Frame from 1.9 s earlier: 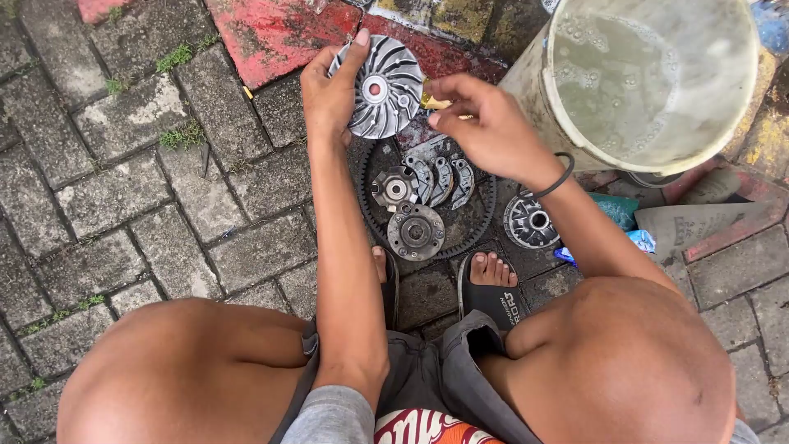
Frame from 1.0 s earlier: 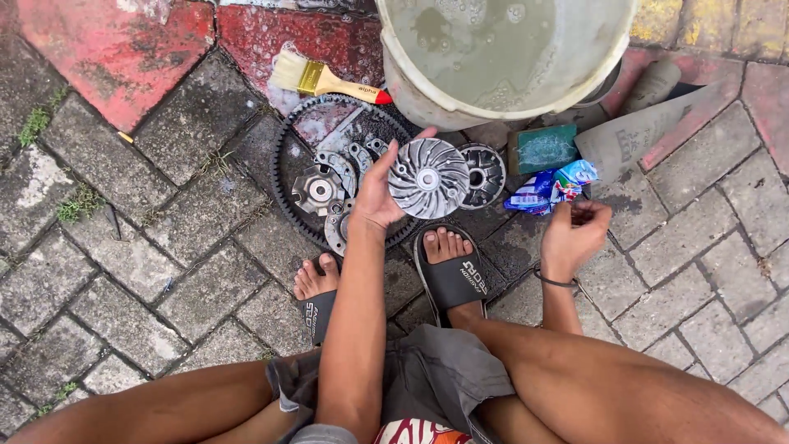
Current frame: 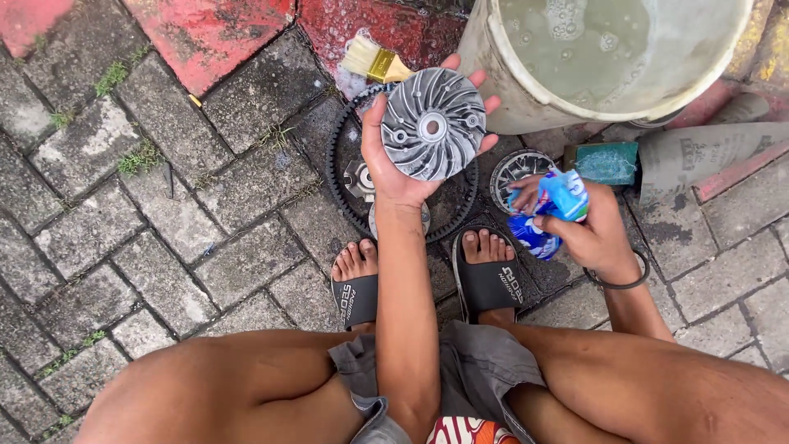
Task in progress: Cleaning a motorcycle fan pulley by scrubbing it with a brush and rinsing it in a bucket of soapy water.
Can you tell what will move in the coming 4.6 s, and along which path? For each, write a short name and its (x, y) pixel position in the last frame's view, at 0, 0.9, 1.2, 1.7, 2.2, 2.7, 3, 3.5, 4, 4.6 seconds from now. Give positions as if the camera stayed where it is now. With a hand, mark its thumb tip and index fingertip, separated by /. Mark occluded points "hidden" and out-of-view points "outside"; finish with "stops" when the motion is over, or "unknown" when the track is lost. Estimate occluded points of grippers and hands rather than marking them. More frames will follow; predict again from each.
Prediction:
finned metal fan pulley: (433, 125) (429, 120) (438, 116) (430, 130) (410, 130) (430, 127) (429, 124) (420, 121) (418, 154) (432, 174)
blue soap paste packet: (547, 213) (490, 184) (525, 187) (455, 218) (423, 213) (459, 213) (461, 214) (489, 202) (443, 192) (449, 205)
left hand: (382, 99)/(456, 59) (364, 108)/(435, 41) (372, 104)/(441, 37) (378, 104)/(432, 50) (365, 102)/(409, 59) (388, 116)/(424, 96) (373, 108)/(447, 44) (355, 89)/(438, 58) (368, 109)/(463, 100) (394, 120)/(460, 129)
right hand: (535, 221)/(528, 215) (474, 207)/(502, 149) (493, 208)/(534, 171) (473, 212)/(490, 212) (464, 199)/(489, 209) (464, 175)/(498, 204) (477, 167)/(522, 194) (533, 150)/(548, 143) (504, 165)/(515, 175) (512, 195)/(515, 192)

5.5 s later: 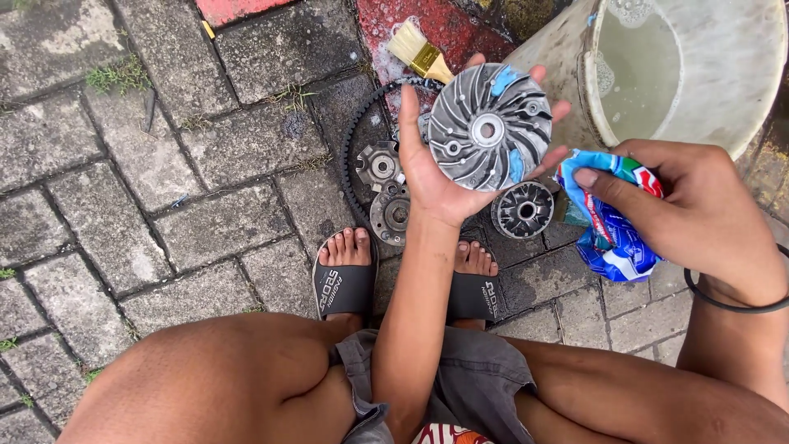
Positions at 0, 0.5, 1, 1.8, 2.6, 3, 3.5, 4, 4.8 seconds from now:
finned metal fan pulley: (488, 127) (478, 130) (494, 132) (489, 128) (478, 131) (504, 137) (412, 119) (374, 108) (386, 47)
blue soap paste packet: (608, 216) (559, 224) (546, 226) (522, 225) (585, 208) (615, 214) (600, 263) (582, 240) (582, 240)
left hand: (409, 88)/(479, 57) (445, 133)/(469, 58) (468, 156)/(485, 79) (466, 141)/(472, 39) (421, 117)/(490, 42) (459, 113)/(526, 63) (350, 96)/(395, 46) (310, 98)/(355, 37) outside
right hand: (583, 175)/(595, 200) (528, 192)/(529, 199) (522, 187)/(508, 195) (502, 173)/(509, 202) (575, 177)/(575, 189) (617, 184)/(616, 203) (608, 242)/(611, 253) (486, 159)/(474, 123) unknown

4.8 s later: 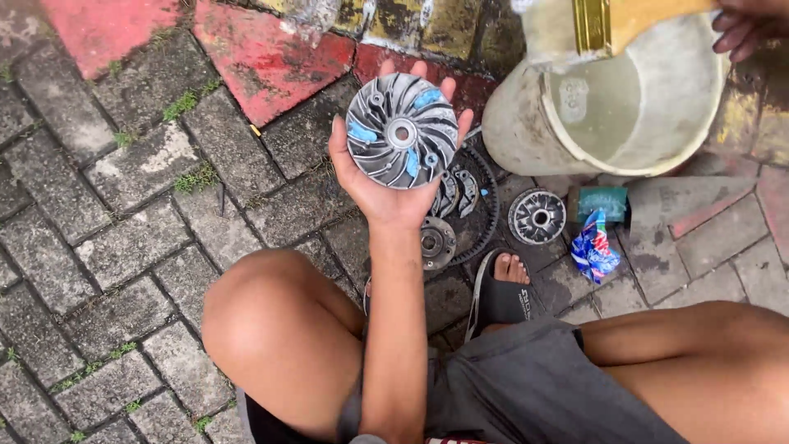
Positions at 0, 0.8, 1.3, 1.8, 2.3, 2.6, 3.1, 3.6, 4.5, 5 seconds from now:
finned metal fan pulley: (401, 131) (427, 58) (438, 85) (441, 92) (458, 90) (463, 90) (464, 95) (454, 90) stops
wooden paintbrush with red tip: hidden outside (586, 84) (561, 123) (550, 103) (575, 66) (570, 68) (549, 91) (558, 89) (547, 77)
left hand: (338, 116)/(387, 61) (349, 19)/outside (391, 39)/(461, 15) (411, 39)/(479, 39) (424, 34)/(497, 32) (423, 36)/(479, 44) (433, 39)/(504, 31) (417, 40)/(482, 28) (425, 59)/(494, 18) (421, 53)/(484, 20)

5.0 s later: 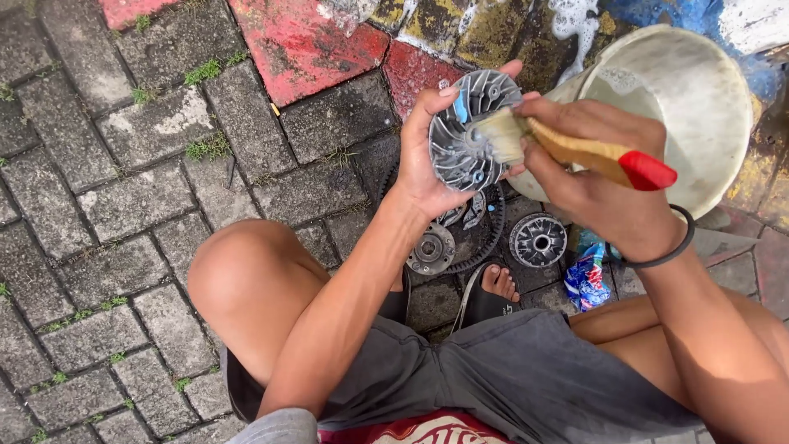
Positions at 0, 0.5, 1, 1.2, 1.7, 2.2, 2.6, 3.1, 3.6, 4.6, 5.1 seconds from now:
finned metal fan pulley: (476, 131) (480, 136) (480, 133) (481, 141) (490, 144) (492, 144) (485, 141) (484, 144) (476, 133) (455, 134) (465, 138)
wooden paintbrush with red tip: (570, 148) (594, 168) (636, 148) (646, 142) (585, 195) (575, 186) (575, 210) (570, 226) (557, 209) (534, 196) (547, 199)
left hand: (452, 94)/(519, 71) (430, 70)/(512, 71) (442, 92)/(527, 75) (451, 97)/(529, 82) (459, 87)/(535, 82) (455, 82)/(522, 81) (457, 86)/(530, 89) (465, 80)/(539, 103) (448, 80)/(520, 84) (425, 90)/(490, 81) (432, 79)/(499, 79)
right hand: (509, 147)/(506, 124) (529, 169)/(515, 161) (572, 141)/(568, 130) (567, 146)/(559, 141) (554, 182)/(531, 177) (526, 191)/(507, 182) (530, 191)/(507, 181) (513, 212)/(499, 203) (509, 198)/(498, 215) (487, 183)/(474, 187) (492, 180)/(484, 184)

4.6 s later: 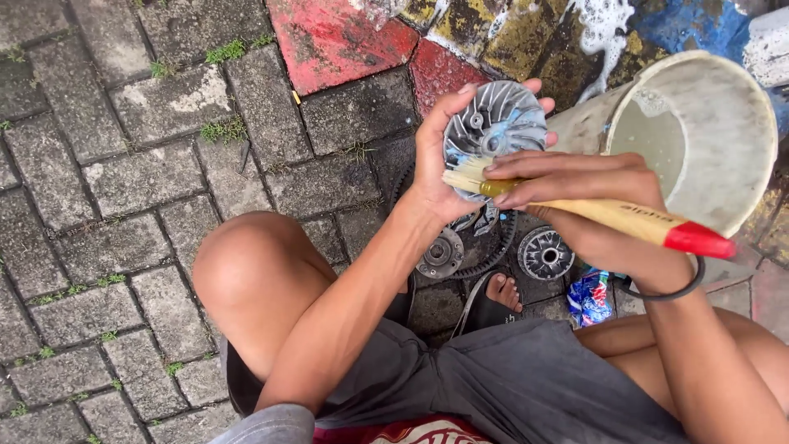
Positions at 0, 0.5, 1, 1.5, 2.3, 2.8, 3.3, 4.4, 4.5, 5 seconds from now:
finned metal fan pulley: (493, 138) (502, 142) (501, 140) (500, 142) (502, 135) (507, 148) (495, 138) (495, 134) stops
wooden paintbrush with red tip: (577, 208) (593, 212) (598, 216) (597, 220) (574, 228) (591, 241) (640, 208) (682, 198) (657, 184) (658, 175)
left hand: (469, 90)/(536, 87) (477, 80)/(544, 86) (480, 83)/(545, 86) (482, 84)/(550, 90) (485, 82)/(550, 89) (508, 92)/(548, 114) (478, 86)/(553, 87) (479, 92)/(542, 62) stops
right hand: (527, 191)/(516, 194) (535, 188)/(529, 191) (537, 202)/(527, 196) (541, 196)/(533, 195) (526, 210)/(508, 207) (540, 231)/(526, 232) (586, 192)/(567, 197) (593, 176)/(587, 173) (587, 174)/(584, 171) (587, 170)/(581, 167)

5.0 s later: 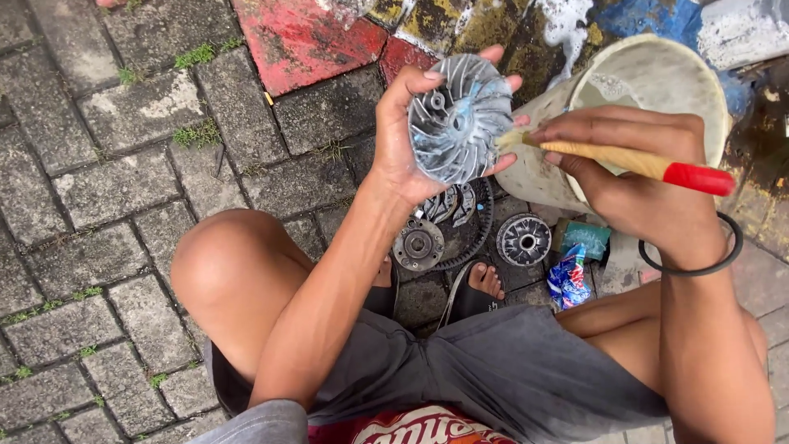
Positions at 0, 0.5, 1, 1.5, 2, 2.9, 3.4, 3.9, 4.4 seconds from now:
finned metal fan pulley: (460, 120) (472, 123) (472, 135) (475, 133) (466, 131) (479, 136) (482, 140) stops
wooden paintbrush with red tip: (607, 154) (570, 170) (562, 161) (560, 182) (555, 177) (565, 204) (582, 216) (567, 229) (563, 236)
left hand: (444, 87)/(504, 55) (448, 72)/(506, 60) (450, 86)/(506, 69) (451, 86)/(517, 82) (449, 86)/(511, 81) (455, 82)/(528, 88) (446, 70)/(523, 82) (467, 75)/(534, 91) (467, 78)/(524, 85)
right hand: (544, 153)/(538, 150) (521, 155)/(502, 149) (517, 151)/(503, 136) (521, 164)/(495, 153) (522, 164)/(500, 155) (534, 185)/(503, 167) (525, 190)/(506, 182) (514, 205)/(498, 192) (516, 202)/(504, 191)

